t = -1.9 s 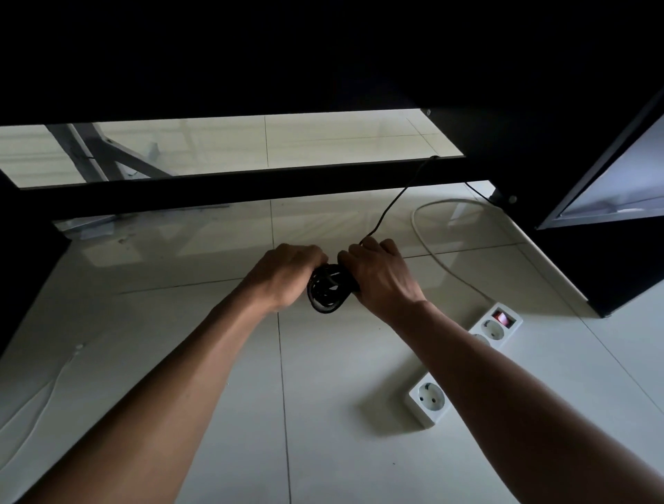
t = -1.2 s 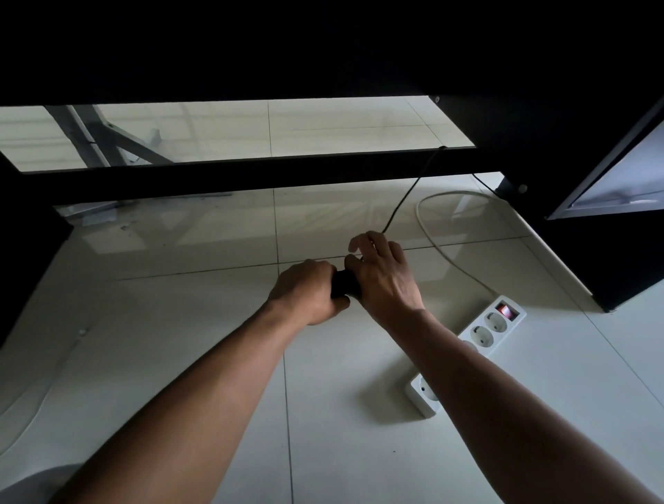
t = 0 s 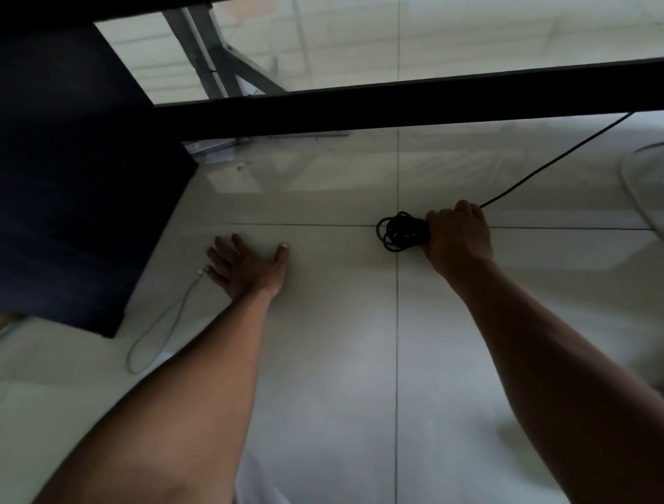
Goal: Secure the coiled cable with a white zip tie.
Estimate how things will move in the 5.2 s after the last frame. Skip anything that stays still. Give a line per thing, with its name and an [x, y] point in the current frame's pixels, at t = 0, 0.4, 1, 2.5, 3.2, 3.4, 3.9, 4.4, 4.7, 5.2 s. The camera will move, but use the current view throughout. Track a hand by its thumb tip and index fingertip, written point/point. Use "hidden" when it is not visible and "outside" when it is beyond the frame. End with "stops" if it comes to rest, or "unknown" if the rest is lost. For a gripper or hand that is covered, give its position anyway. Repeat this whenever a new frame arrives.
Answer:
coiled black cable: [414, 232] [415, 229] [417, 232] outside [658, 318] [654, 311] [648, 312] [629, 318] [660, 332] outside
white zip tie: [164, 324] [164, 324] [164, 324] outside outside outside hidden hidden hidden hidden
left hand: [282, 247]/[228, 237] [281, 245]/[222, 248] [277, 251]/[226, 253] [612, 313]/[612, 289] [587, 264]/[607, 266] [593, 265]/[650, 259] [652, 299]/outside outside outside outside
right hand: [426, 229]/[436, 225] [431, 231]/[441, 227] [434, 231]/[443, 228] outside outside [663, 315]/outside [651, 309]/[663, 309] [650, 311]/[656, 315] [646, 316]/[658, 322] [633, 321]/outside

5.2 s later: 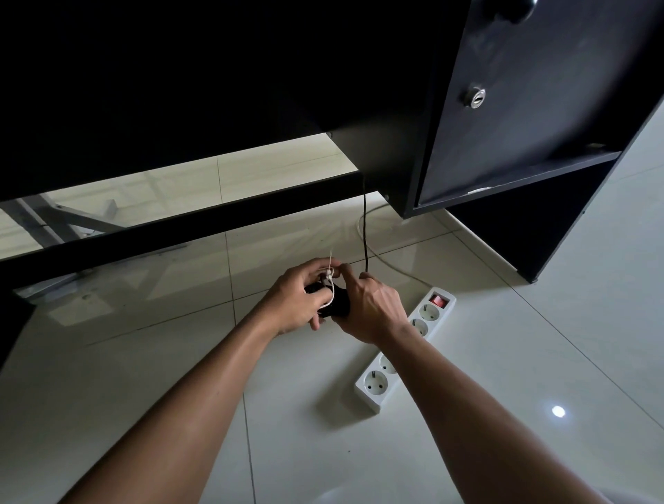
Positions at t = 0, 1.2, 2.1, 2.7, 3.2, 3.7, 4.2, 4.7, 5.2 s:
coiled black cable: [336, 301] [338, 282] [340, 298] [334, 301] [339, 305] [339, 305] [338, 314] [335, 311] [340, 309]
white zip tie: [330, 288] [341, 297] [343, 314] [321, 276] [336, 282] [348, 293] [340, 293] [339, 288] [320, 284]
left hand: [323, 292]/[340, 264] [310, 299]/[317, 305] [345, 275]/[338, 280] [295, 230]/[300, 236] [340, 266]/[343, 245] [341, 311]/[356, 283] [340, 296]/[341, 283] [338, 242]/[345, 263] [293, 236]/[305, 242]
right hand: [331, 304]/[337, 266] [337, 291]/[348, 280] [343, 290]/[346, 284] [336, 302]/[342, 287] [343, 302]/[349, 292] [346, 319]/[339, 300] [324, 342]/[328, 301] [333, 325]/[341, 304] [343, 320]/[345, 305]

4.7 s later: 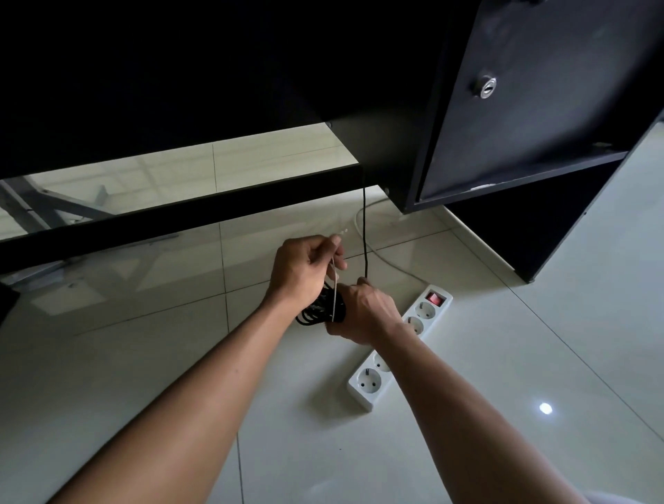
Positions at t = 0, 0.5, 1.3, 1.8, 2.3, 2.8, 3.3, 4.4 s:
coiled black cable: [330, 307] [335, 304] [334, 310] [344, 285] [349, 273] [353, 271] [347, 276] [339, 287]
white zip tie: [335, 283] [315, 279] [331, 285] [323, 289] [330, 278] [323, 278] [323, 284] [320, 292]
left hand: [335, 235]/[341, 257] [289, 228]/[301, 235] [322, 253]/[314, 251] [299, 278]/[297, 271] [307, 270]/[302, 278] [317, 279]/[307, 284] [313, 276]/[302, 292] [328, 294]/[278, 249]
right hand: [327, 320]/[336, 299] [337, 315]/[340, 300] [330, 316]/[336, 307] [342, 300]/[342, 293] [337, 285]/[342, 287] [336, 270]/[340, 281] [333, 280]/[339, 271] [328, 296]/[325, 278]

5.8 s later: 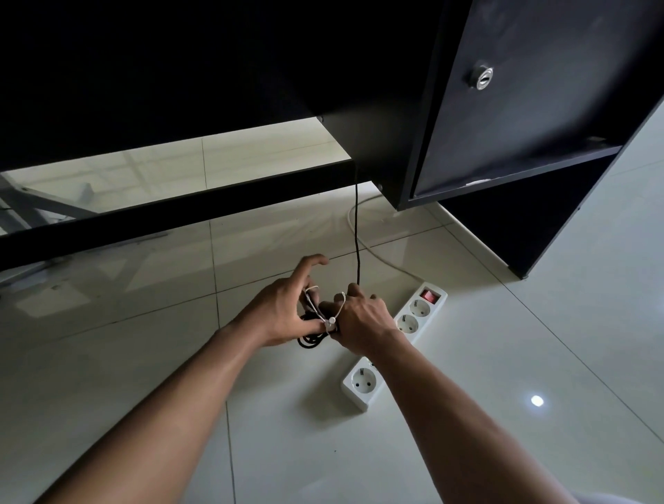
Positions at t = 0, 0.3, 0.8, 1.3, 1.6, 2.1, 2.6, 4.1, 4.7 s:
coiled black cable: [316, 323] [325, 325] [334, 304] [332, 308] [318, 296] [314, 294] [314, 295] [312, 320] [325, 324]
white zip tie: [327, 317] [337, 314] [344, 309] [324, 315] [311, 305] [306, 311] [305, 311] [313, 305] [327, 305]
left hand: [331, 329]/[330, 262] [345, 312]/[333, 254] [339, 323]/[334, 272] [316, 311]/[314, 303] [306, 308]/[299, 303] [301, 311]/[299, 308] [303, 309]/[298, 310] [335, 341]/[305, 306] [326, 305]/[319, 297]
right hand: [325, 318]/[317, 304] [335, 316]/[338, 312] [336, 312]/[346, 289] [326, 319]/[331, 294] [324, 322]/[337, 282] [312, 315]/[309, 303] [315, 319]/[310, 310] [312, 298]/[319, 293] [321, 297]/[330, 299]

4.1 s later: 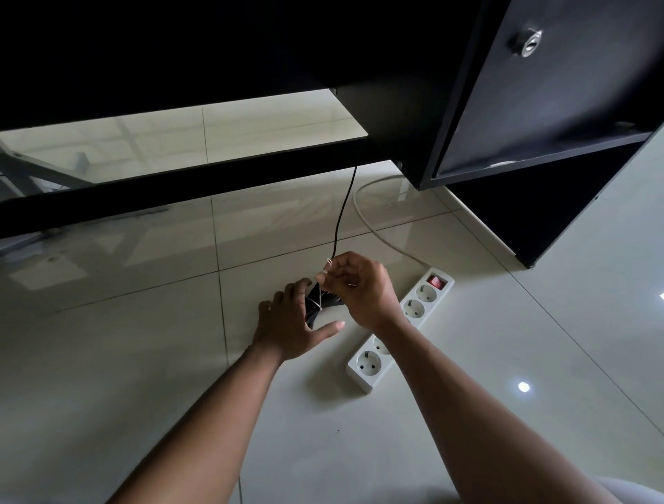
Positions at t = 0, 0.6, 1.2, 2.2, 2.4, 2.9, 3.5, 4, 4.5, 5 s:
coiled black cable: [317, 301] [333, 304] [335, 294] [345, 296] [345, 297] [351, 294] [335, 284] [337, 275] [330, 269] [294, 224]
white zip tie: [322, 287] [335, 286] [344, 302] [338, 306] [337, 306] [342, 303] [336, 287] [334, 274] [329, 267] [289, 227]
left hand: [341, 323]/[311, 287] [334, 287]/[328, 278] [336, 302]/[328, 298] [336, 310]/[336, 308] [336, 309]/[337, 311] [341, 303]/[338, 301] [330, 290]/[326, 290] [330, 265]/[341, 280] [321, 265]/[330, 276] [268, 218]/[282, 222]
right hand: [321, 279]/[328, 274] [330, 279]/[339, 281] [353, 301]/[360, 305] [346, 310]/[357, 339] [342, 310]/[357, 337] [349, 305]/[364, 332] [353, 296]/[346, 292] [353, 279]/[346, 288] [342, 264]/[344, 271] [292, 222]/[294, 216]

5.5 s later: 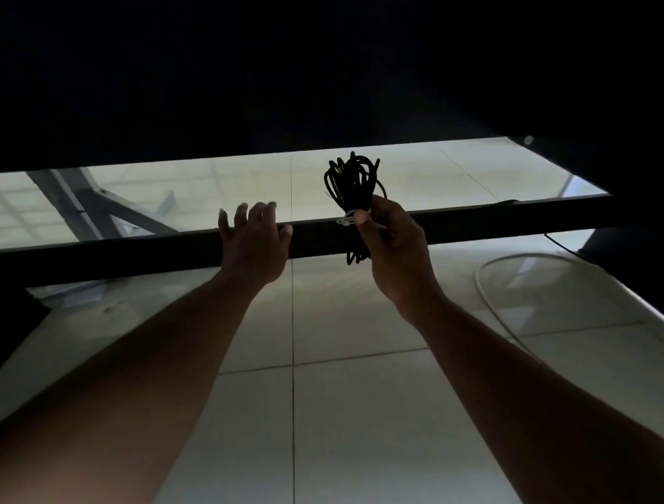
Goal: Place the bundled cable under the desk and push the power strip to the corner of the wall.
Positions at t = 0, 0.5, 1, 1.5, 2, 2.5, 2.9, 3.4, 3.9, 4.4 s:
coiled black cable: [355, 206] [326, 203] [314, 218] [343, 268] stops
white zip tie: [350, 218] [338, 207] [317, 217] [340, 271] stops
left hand: [285, 226]/[271, 210] [278, 224]/[278, 230] [281, 226]/[279, 227] [282, 229]/[279, 229] [303, 272]/[275, 217] [484, 503]/[452, 431] outside outside outside outside
right hand: [362, 216]/[359, 205] [340, 193]/[330, 186] [321, 207]/[313, 218] [327, 208]/[320, 212] [348, 291]/[359, 252] [523, 503]/[516, 448] outside outside outside outside

